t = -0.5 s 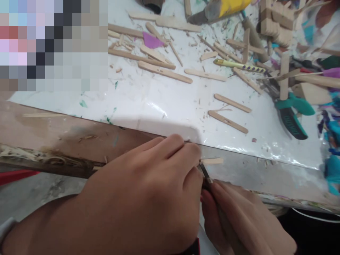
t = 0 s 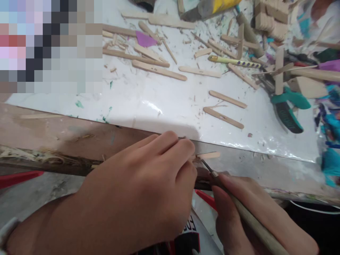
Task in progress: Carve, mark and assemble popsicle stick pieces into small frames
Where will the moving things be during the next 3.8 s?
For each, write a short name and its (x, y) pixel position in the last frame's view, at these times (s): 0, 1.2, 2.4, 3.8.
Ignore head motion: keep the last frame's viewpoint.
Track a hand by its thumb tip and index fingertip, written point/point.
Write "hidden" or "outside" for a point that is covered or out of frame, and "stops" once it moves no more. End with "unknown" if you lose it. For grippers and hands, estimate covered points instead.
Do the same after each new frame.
wooden-handled carving knife: (247, 216) (226, 222) (275, 215) (275, 212)
left hand: (178, 174)/(188, 165) (181, 173)/(182, 171) (177, 171)/(179, 170) (178, 170)/(180, 167)
right hand: (212, 192)/(215, 179) (202, 194)/(197, 185) (226, 180)/(216, 182) (226, 177)/(219, 183)

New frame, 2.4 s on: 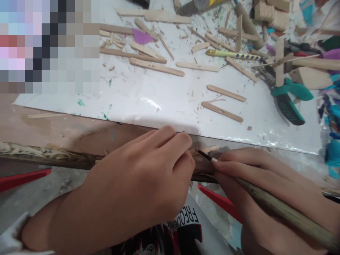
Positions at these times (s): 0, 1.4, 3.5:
wooden-handled carving knife: (271, 202) (270, 198) (268, 185)
right hand: (225, 171)/(215, 174) (224, 168)/(217, 174) (232, 172)/(220, 169)

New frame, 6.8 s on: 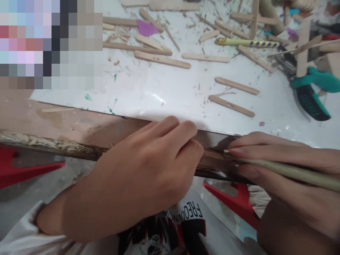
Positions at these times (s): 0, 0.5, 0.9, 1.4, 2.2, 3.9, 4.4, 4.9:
wooden-handled carving knife: (290, 172) (299, 190) (289, 205) (265, 215) (230, 202) (244, 207) (261, 214) (280, 223)
left hand: (185, 155)/(182, 163) (184, 158)/(184, 162) (187, 158)/(184, 162) (188, 161)/(184, 165) (185, 162)/(180, 169) (184, 159)/(185, 162) (187, 162)/(188, 159) (181, 158)/(187, 156)
right hand: (233, 162)/(232, 154) (235, 165)/(235, 161) (240, 181)/(235, 179) (222, 187)/(211, 182) (222, 197)/(208, 185) (215, 185)/(213, 174) unknown

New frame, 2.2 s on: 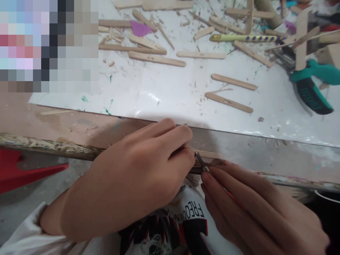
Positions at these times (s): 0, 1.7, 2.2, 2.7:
wooden-handled carving knife: (228, 198) (242, 203) (259, 210) (278, 218)
left hand: (182, 160)/(177, 167) (181, 157)/(183, 160) (183, 160)/(185, 157) (178, 156)/(185, 154)
right hand: (221, 194)/(205, 182) (214, 183)/(210, 172) unknown

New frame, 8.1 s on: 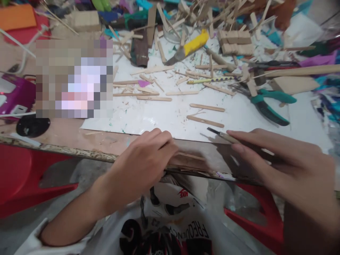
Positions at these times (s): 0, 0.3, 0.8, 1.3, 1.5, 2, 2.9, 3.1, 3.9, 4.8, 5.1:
wooden-handled carving knife: (236, 142) (244, 119) hidden hidden hidden hidden hidden hidden hidden hidden hidden
notched popsicle stick: (183, 152) (187, 138) (205, 80) (213, 74) (213, 80) (200, 16) outside outside (200, 19) (209, 74) (207, 77)
slotted popsicle stick: (206, 122) (206, 122) (206, 122) (206, 122) (206, 122) (204, 120) (225, 86) (209, 90) (213, 75) (225, 58) (225, 57)
left hand: (168, 152)/(172, 158) (169, 136)/(166, 143) (196, 74)/(194, 84) (214, 65)/(195, 92) (222, 75)/(199, 98) (191, 30)/(184, 48) outside outside (196, 25)/(189, 38) (222, 84)/(193, 100) (220, 87)/(193, 102)
right hand: (235, 143)/(227, 135) (255, 116)/(248, 109) (221, 72)/(214, 95) (249, 59)/(221, 89) (239, 66)/(219, 96) (214, 120)/(214, 119) (237, 83)/(232, 89) (215, 93)/(213, 98) (213, 78)/(204, 88) (233, 63)/(223, 64) (236, 62)/(227, 56)

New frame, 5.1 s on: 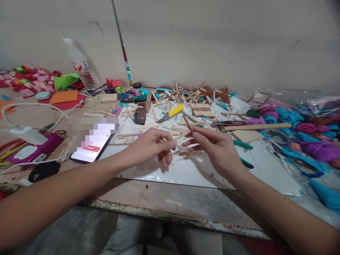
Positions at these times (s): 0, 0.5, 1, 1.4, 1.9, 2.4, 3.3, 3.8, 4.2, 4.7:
notched popsicle stick: (181, 136) (181, 136) (185, 139) (184, 137) (184, 138) (184, 134) (184, 142) (166, 151) stops
slotted popsicle stick: (189, 126) (189, 127) (180, 141) (179, 139) (176, 139) (178, 137) (194, 122) (191, 119) (187, 127) (182, 136)
slotted popsicle stick: hidden hidden hidden hidden hidden hidden hidden (152, 146) (159, 138) (175, 120)
left hand: (184, 147)/(172, 154) (178, 143)/(172, 152) (182, 146)/(178, 154) (181, 147)/(177, 157) (182, 151)/(170, 164) (181, 145)/(176, 155) (184, 153)/(171, 164) (142, 143)/(143, 145) (148, 140)/(150, 144) (174, 136)/(170, 133)
right hand: (191, 134)/(187, 129) (192, 137)/(190, 130) (183, 146)/(180, 145) (181, 144)/(180, 151) (180, 144)/(181, 155) (182, 145)/(180, 149) (201, 129)/(200, 136) (194, 128)/(193, 125) (194, 132)/(194, 132) (191, 141)/(188, 142)

